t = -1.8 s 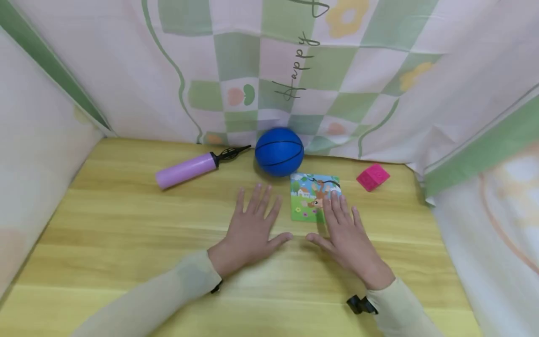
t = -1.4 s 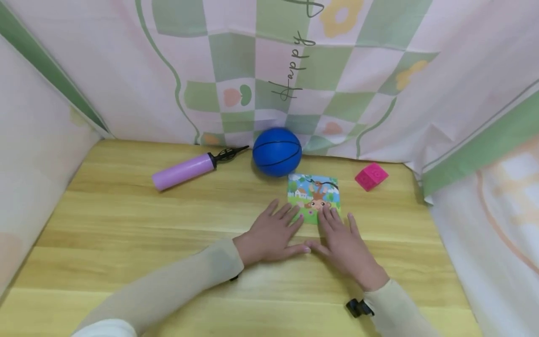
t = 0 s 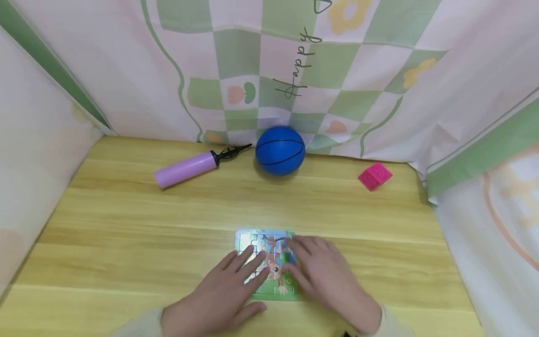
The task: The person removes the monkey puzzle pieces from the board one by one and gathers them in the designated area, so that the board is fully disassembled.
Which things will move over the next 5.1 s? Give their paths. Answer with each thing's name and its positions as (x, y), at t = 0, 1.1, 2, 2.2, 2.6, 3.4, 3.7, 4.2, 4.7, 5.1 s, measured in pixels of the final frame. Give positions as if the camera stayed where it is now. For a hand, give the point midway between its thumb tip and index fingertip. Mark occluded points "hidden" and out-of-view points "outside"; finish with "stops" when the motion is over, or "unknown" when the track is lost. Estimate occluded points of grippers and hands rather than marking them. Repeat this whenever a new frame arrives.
blue puzzle piece with dark branch: (283, 244) (285, 243) (349, 227) (384, 226) stops
blue puzzle piece with monkey tail: (267, 242) (267, 242) (267, 242) (267, 242) (267, 242) (267, 242) (265, 240) (262, 243) (332, 221) (345, 221)
left hand: (278, 288) (288, 281) (288, 280) unknown
right hand: (293, 255) (296, 242) (363, 218) (396, 217) (402, 216) (282, 244) (281, 242) (281, 239) (346, 214) (361, 215)

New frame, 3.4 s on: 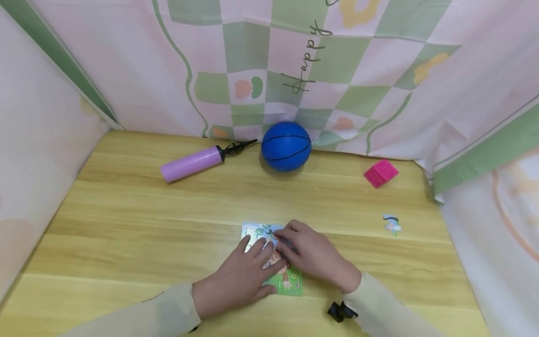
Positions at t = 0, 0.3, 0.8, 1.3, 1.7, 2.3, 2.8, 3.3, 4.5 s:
blue puzzle piece with monkey tail: (271, 234) (270, 236) (268, 238) (338, 217) (351, 218) (348, 217) (352, 219) stops
puzzle piece with sky and leaves: (254, 234) (254, 234) (254, 234) (254, 234) (254, 234) (254, 234) (254, 234) (253, 237) (327, 216)
right hand: (287, 240) (286, 238) (286, 235) (352, 211) (367, 213) (356, 210) (275, 236) (271, 235) (343, 207)

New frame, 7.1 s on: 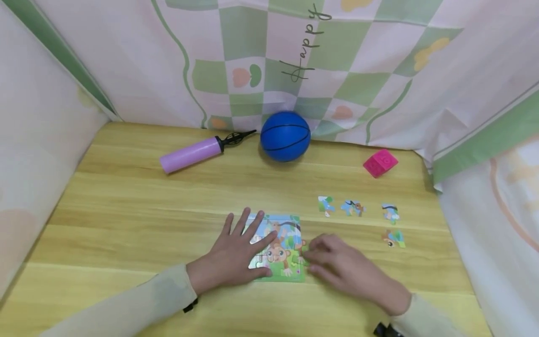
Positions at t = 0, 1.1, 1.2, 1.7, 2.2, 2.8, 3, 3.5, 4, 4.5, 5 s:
green puzzle piece with monkey ear: (291, 265) (291, 265) (291, 265) (291, 264) (293, 262) (357, 234) stops
puzzle piece with monkey body: (275, 247) (275, 247) (275, 247) (275, 247) (275, 247) (275, 247) (275, 247) (275, 247) (272, 243) (284, 244) (331, 234)
right hand: (320, 260) (303, 270) (302, 269) (308, 273) (313, 269) (374, 244) (374, 245) (296, 245) (283, 239) (297, 230) (344, 225)

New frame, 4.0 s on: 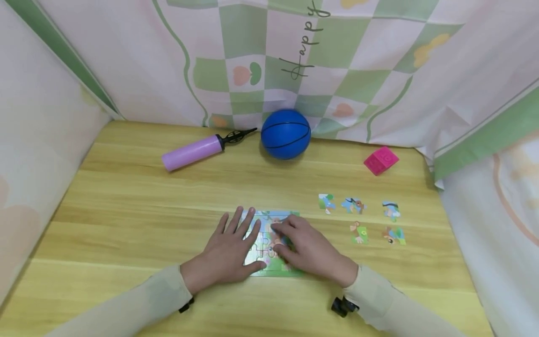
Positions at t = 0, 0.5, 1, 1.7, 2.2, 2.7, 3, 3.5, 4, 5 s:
puzzle piece with monkey body: (273, 241) (284, 241) (332, 231) stops
puzzle piece with white house: (259, 242) (259, 242) (259, 242) (259, 242) (259, 242) (254, 243) (287, 239) (397, 267) stops
right hand: (284, 236) (297, 227) (344, 223) (284, 237) (273, 239) (273, 240) (309, 237) (417, 261) (419, 259) (287, 255)

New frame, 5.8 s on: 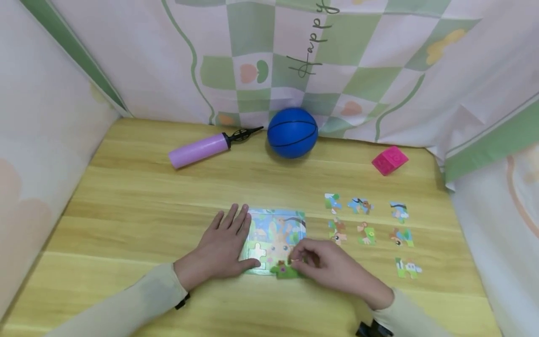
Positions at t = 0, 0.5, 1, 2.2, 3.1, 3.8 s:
green puzzle piece with pink flower: (285, 270) (366, 276) (368, 274) (370, 270) (370, 270) hidden
green puzzle piece with yellow flower: (259, 256) (259, 256) (259, 256) (259, 256) (268, 257) (340, 269)
right hand: (303, 264) (384, 271) (387, 268) (271, 251) (284, 249) (354, 262)

